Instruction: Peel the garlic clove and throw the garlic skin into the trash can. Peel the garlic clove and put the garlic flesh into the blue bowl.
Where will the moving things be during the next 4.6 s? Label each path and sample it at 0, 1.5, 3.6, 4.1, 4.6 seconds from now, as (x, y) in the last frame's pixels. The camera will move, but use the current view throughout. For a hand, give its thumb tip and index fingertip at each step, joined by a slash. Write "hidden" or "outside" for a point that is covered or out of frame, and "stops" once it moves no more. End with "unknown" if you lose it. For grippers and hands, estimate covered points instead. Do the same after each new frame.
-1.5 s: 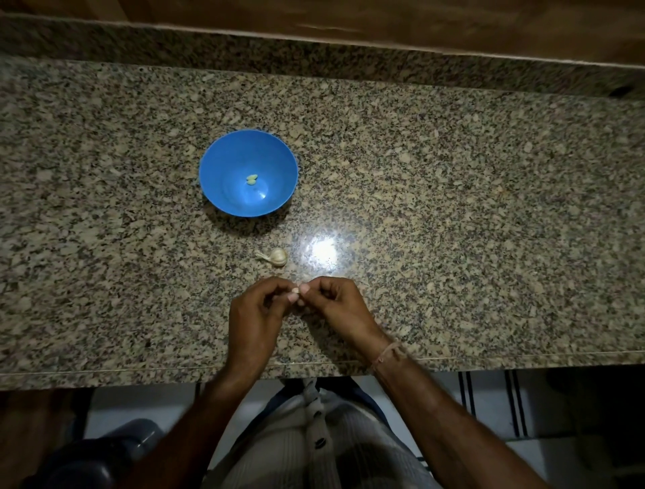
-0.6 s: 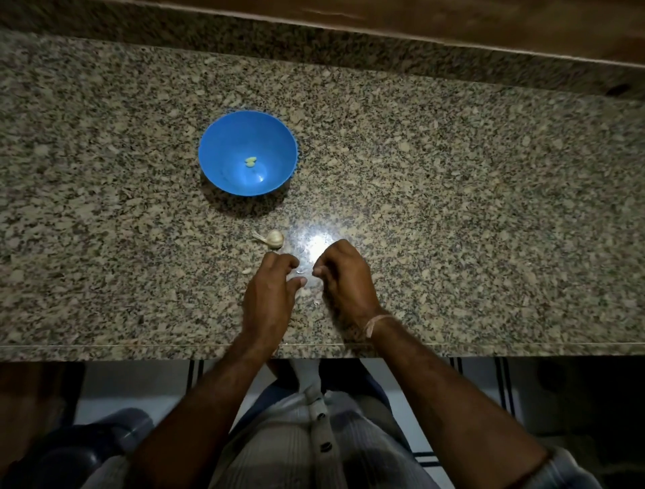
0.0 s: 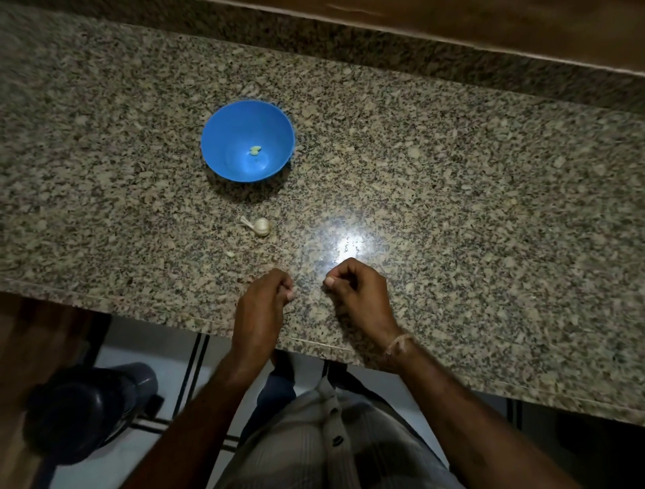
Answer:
bits of garlic skin: (326, 283) (262, 292) hidden hidden hidden
left hand: (282, 289)/(289, 291) (228, 298)/(231, 303) outside outside (214, 265)/(213, 245)
right hand: (329, 280)/(331, 281) (264, 289)/(266, 294) outside (18, 415)/(16, 397) (260, 257)/(262, 240)

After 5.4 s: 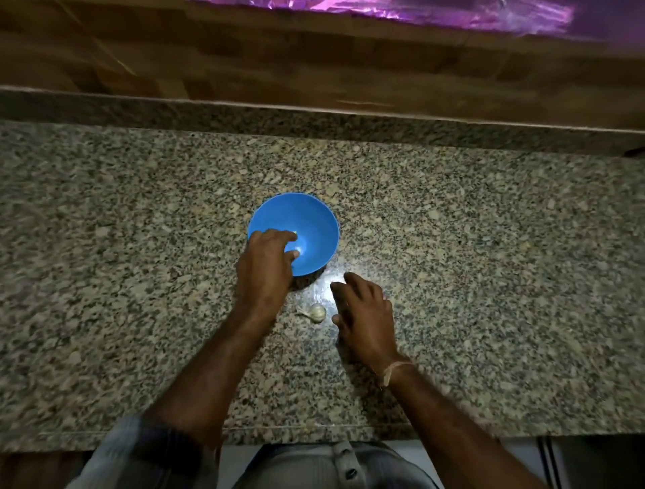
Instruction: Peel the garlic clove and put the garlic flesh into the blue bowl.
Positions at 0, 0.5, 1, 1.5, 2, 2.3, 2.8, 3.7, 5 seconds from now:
garlic bulb: (316, 314) (317, 314) (356, 316) (374, 330) (374, 340) (370, 341) (371, 342) (369, 341) (373, 336)
left hand: (294, 251)/(294, 237) (322, 317)/(324, 303) (362, 324)/(351, 300) (374, 338)/(366, 311) (373, 342)/(368, 320) (369, 342)/(365, 324) (370, 341)/(366, 326) (366, 338)/(364, 328) (369, 331)/(367, 323)
right hand: (337, 319)/(334, 286) (337, 321)/(338, 292) (366, 326)/(365, 305) (383, 337)/(380, 314) (385, 348)/(376, 330) (379, 351)/(370, 334) (377, 352)/(366, 334) (377, 351)/(365, 332) (378, 341)/(367, 323)

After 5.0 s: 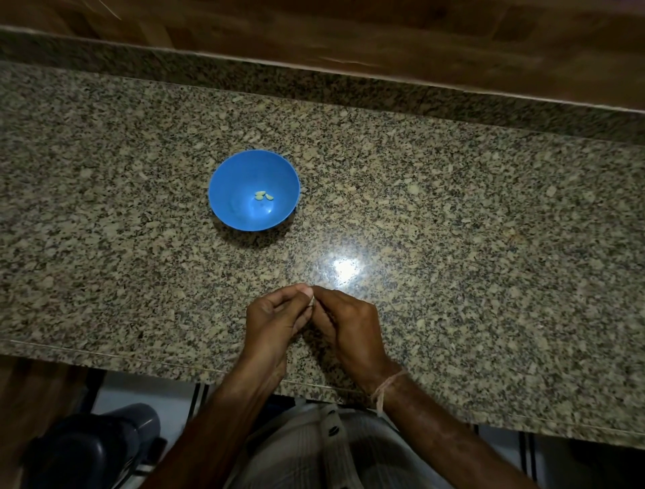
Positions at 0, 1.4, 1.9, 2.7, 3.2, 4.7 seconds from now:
garlic bulb: (308, 296) (301, 300) (294, 301) (274, 303) (277, 296) (280, 267)
left hand: (308, 291)/(309, 285) (302, 297)/(303, 292) (296, 298)/(297, 294) (275, 296)/(279, 295) (275, 290)/(279, 288) (294, 269)/(286, 261)
right hand: (310, 300)/(306, 283) (304, 300)/(297, 290) (293, 303)/(288, 291) (280, 298)/(276, 289) (284, 292)/(277, 287) (321, 285)/(315, 287)

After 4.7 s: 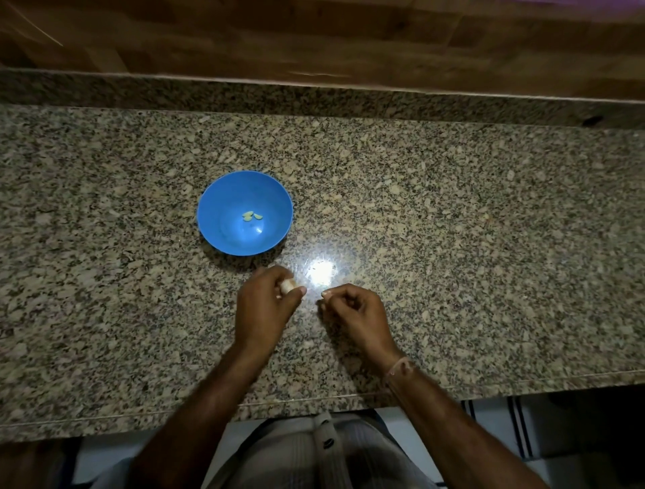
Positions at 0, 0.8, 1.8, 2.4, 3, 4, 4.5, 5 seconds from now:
garlic clove: (326, 295) (318, 324) (324, 328) (316, 326) (311, 330) (314, 325) (313, 321) (318, 323)
left hand: (302, 286)/(292, 279) (317, 324)/(318, 323) (314, 344)/(304, 321) (311, 317)/(311, 324) (305, 315)/(311, 333) (308, 315)/(312, 338) (307, 311)/(303, 335) (316, 316)/(321, 328)
right hand: (330, 296)/(325, 299) (322, 327)/(322, 326) (328, 327)/(331, 336) (322, 328)/(321, 332) (317, 324)/(318, 341) (317, 317)/(321, 347) (317, 312)/(324, 339) (320, 310)/(322, 322)

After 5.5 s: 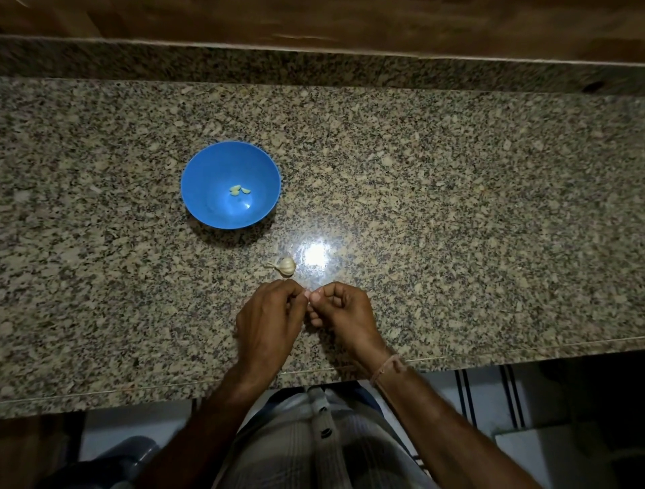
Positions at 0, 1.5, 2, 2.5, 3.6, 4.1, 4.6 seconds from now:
right hand: (311, 296)/(311, 304) (313, 300)/(313, 298) (311, 301)/(312, 298) (310, 288)/(312, 292) (314, 291)/(310, 300) (314, 292)/(312, 299) (308, 293)/(307, 288)

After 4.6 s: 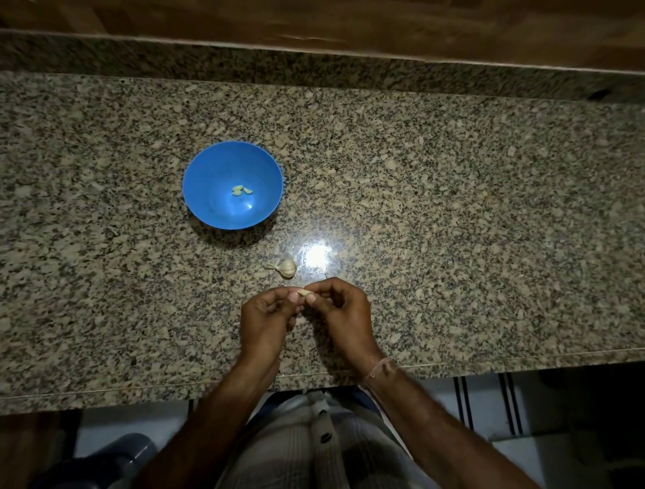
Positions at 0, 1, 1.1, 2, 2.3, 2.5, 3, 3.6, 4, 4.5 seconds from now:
garlic clove: (303, 292) (305, 294) (305, 295) (309, 294) (320, 285) (318, 288) (309, 293) (308, 294) (307, 299) (309, 301)
left hand: (297, 295)/(301, 293) (298, 292)/(302, 290) (298, 294)/(301, 291) (300, 299)/(306, 303) (301, 301)/(304, 309) (296, 302)/(299, 296) (302, 293)/(308, 289) (303, 297)/(306, 294) (299, 300)/(304, 300) (305, 301)/(310, 300)

